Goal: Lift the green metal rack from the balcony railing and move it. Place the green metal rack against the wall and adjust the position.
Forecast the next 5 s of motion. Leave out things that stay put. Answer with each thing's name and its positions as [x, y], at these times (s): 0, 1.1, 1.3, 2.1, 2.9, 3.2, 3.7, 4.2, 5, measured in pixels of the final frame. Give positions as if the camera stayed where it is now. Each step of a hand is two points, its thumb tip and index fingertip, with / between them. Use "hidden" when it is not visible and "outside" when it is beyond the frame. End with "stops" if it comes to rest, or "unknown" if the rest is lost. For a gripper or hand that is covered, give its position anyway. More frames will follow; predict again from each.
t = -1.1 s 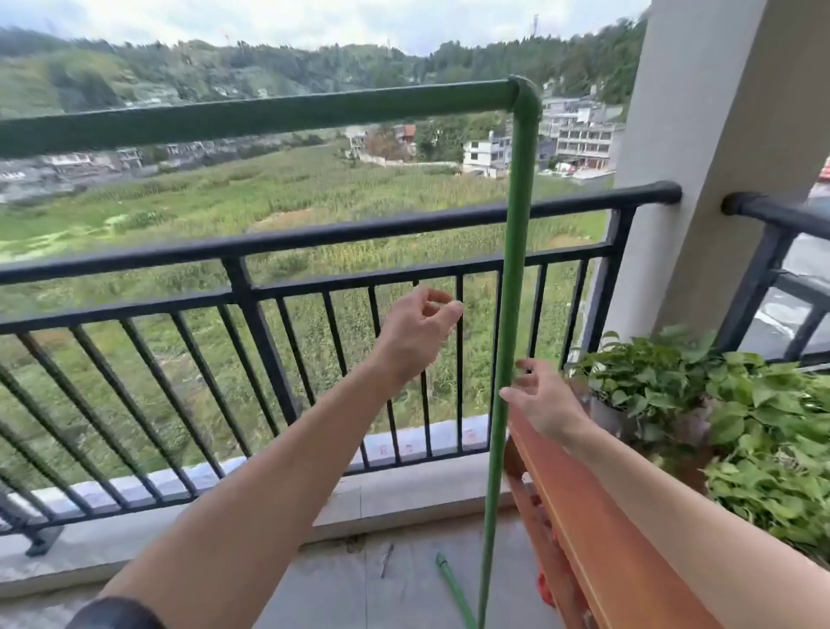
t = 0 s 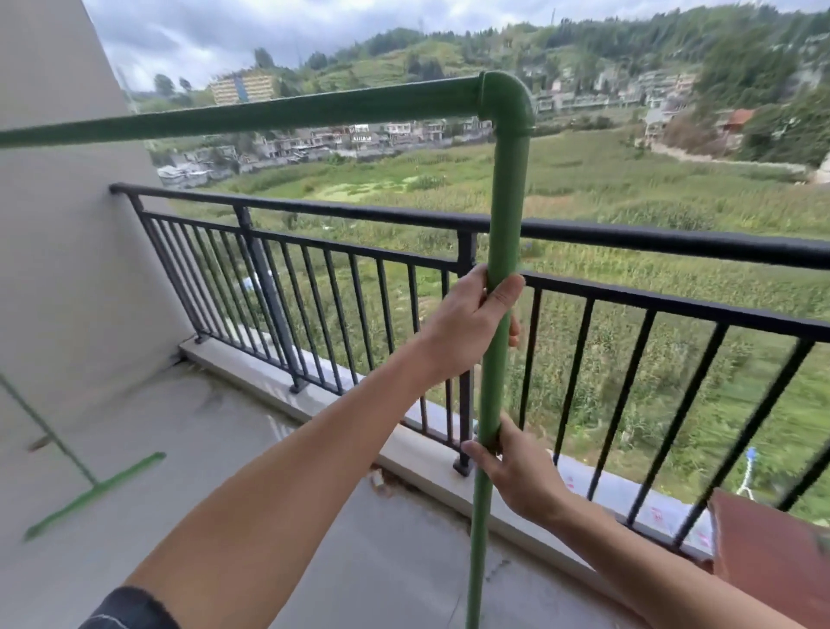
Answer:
green metal rack: [506, 233] [103, 224] [89, 210] [51, 209] [207, 184] [232, 175] [247, 201] outside outside
left hand: [521, 275]/[517, 294] [143, 258]/[147, 261] [125, 247]/[123, 250] [83, 233]/[87, 234] [229, 197]/[226, 197] [249, 190]/[247, 191] [215, 227]/[220, 231] outside outside
right hand: [462, 441]/[480, 440] [171, 396]/[189, 387] [151, 380]/[173, 374] [121, 361]/[140, 355] [245, 303]/[255, 303] [263, 291]/[273, 291] [265, 303]/[276, 302] [137, 395]/[135, 394] [10, 347]/[5, 347]

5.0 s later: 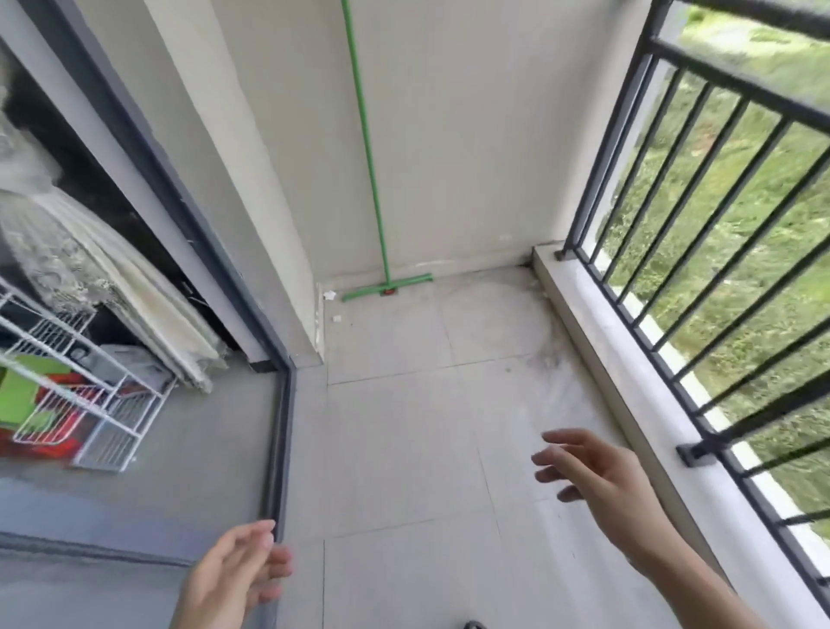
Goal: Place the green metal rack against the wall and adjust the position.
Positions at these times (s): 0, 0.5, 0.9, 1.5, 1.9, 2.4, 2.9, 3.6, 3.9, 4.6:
green metal rack: [367, 149] [367, 149] [367, 149] [367, 149] [367, 149] [431, 72] [486, 73] [577, 29] [638, 36] [650, 39]
left hand: [267, 549]/[276, 538] [257, 303]/[259, 302] [273, 200]/[276, 200] [306, 78]/[309, 80] [331, 5]/[332, 2] outside outside outside outside outside
right hand: [553, 452]/[542, 443] [437, 271]/[433, 266] [407, 198]/[404, 194] [378, 110]/[375, 106] [362, 83]/[364, 84] [357, 80]/[365, 89] [412, 59]/[420, 68] [485, 55]/[492, 62] [513, 67]/[519, 72] [524, 65]/[532, 69]

